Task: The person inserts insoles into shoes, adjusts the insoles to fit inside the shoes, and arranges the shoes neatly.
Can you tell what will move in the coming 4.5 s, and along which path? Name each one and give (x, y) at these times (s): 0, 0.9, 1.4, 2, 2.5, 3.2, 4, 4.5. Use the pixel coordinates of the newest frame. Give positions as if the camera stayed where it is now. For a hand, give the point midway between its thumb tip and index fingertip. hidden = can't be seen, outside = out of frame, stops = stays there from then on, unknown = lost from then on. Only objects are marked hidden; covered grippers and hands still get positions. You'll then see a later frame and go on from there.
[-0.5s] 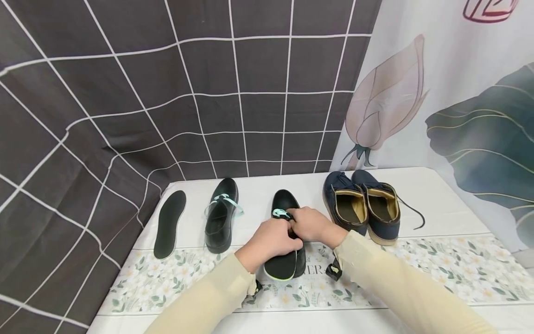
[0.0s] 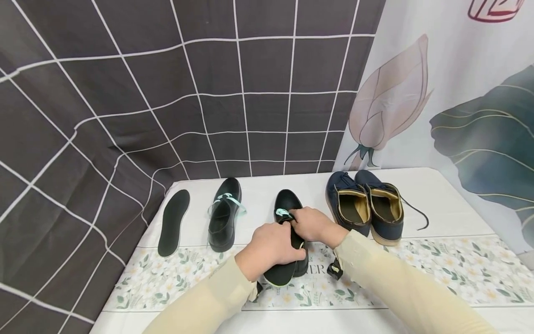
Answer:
black insole with green edge: (284, 267) (292, 256) (293, 263) (299, 246) (292, 259) (299, 244) (296, 241) (295, 239)
left hand: (298, 241) (299, 237) (303, 242) (298, 255) (297, 242) (300, 246) (304, 236) (305, 249)

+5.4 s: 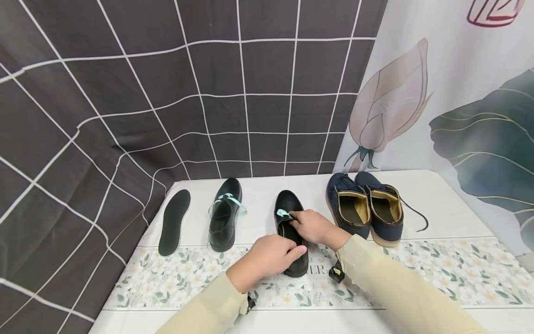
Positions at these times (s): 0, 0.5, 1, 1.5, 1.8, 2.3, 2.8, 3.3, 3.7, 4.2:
black leather shoe with mint laces: (291, 230) (291, 230) (290, 230) (290, 231) (290, 230) (291, 231) (290, 231) (288, 231) (276, 234) (271, 225)
left hand: (304, 256) (301, 266) (302, 263) (301, 266) (295, 258) (275, 247) (267, 248) (268, 241) (267, 238) (262, 230)
right hand: (290, 218) (292, 217) (291, 225) (295, 255) (292, 265) (291, 265) (291, 266) (291, 270) (285, 276) (276, 268)

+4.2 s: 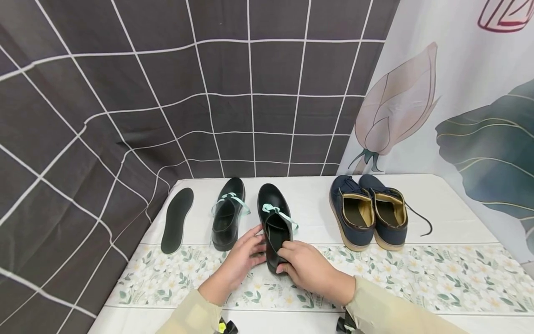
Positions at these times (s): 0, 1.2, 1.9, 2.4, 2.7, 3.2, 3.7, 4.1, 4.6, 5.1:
black leather shoe with mint laces: (275, 225) (264, 210) stops
black leather shoe with mint laces: (228, 213) (228, 213) (228, 213) (228, 213) (228, 213) (227, 210) (224, 209) (220, 210) (216, 210) (214, 211)
left hand: (265, 231) (257, 229) (250, 243) (232, 243) (215, 237) (208, 249) (205, 244) (201, 224) (210, 219) (206, 221)
right hand: (279, 269) (262, 235) (260, 235) (252, 227) (241, 230) (221, 241) (222, 249) (223, 251) (223, 253) (227, 256)

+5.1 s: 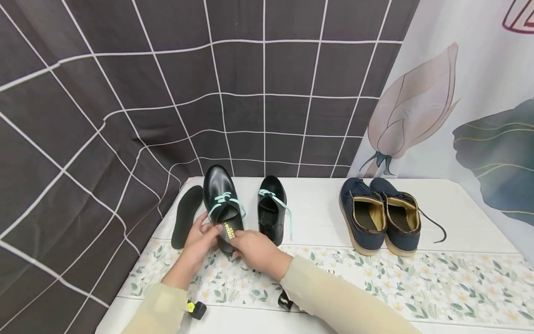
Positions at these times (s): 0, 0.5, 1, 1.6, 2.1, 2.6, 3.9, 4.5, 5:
black leather shoe with mint laces: (224, 209) (231, 204) (270, 216) (311, 226) (316, 235) stops
left hand: (215, 219) (223, 218) (260, 229) (300, 237) (310, 241) (307, 241) (322, 227) (313, 221) (313, 222)
right hand: (235, 254) (249, 259) (289, 285) (324, 293) (325, 291) (320, 283) (318, 278) (319, 278) (318, 238)

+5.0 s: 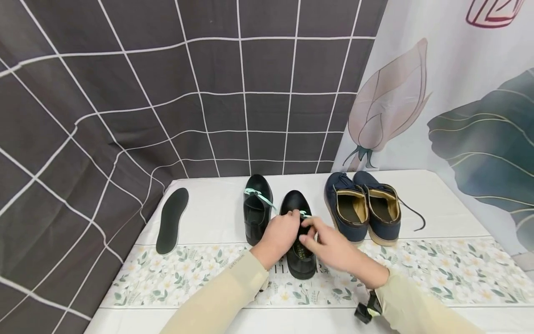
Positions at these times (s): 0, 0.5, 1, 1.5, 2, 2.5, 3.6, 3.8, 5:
black insole with green edge: (171, 221) (171, 221) (171, 221) (171, 221) (171, 221) (171, 221) (171, 221) (174, 196) (174, 215)
left hand: (299, 219) (302, 219) (301, 217) (301, 217) (289, 224) (275, 231) (195, 205) (187, 203) (177, 210)
right hand: (304, 233) (306, 217) stops

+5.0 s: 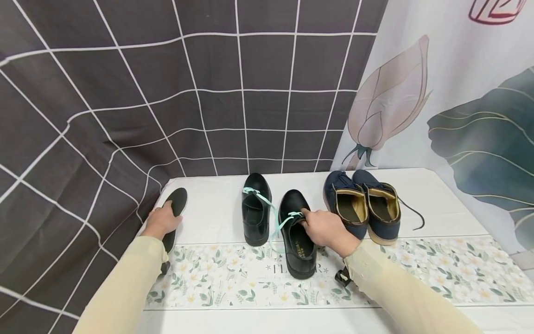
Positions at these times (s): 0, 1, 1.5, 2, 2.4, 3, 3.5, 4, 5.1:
black insole with green edge: (171, 218) (175, 227) (177, 234) (185, 245) (193, 258) (225, 283) (259, 299) (284, 299) (309, 280)
left hand: (174, 210) (180, 213) (178, 211) (184, 216) (196, 227) (231, 238) (268, 255) (298, 262) (305, 251)

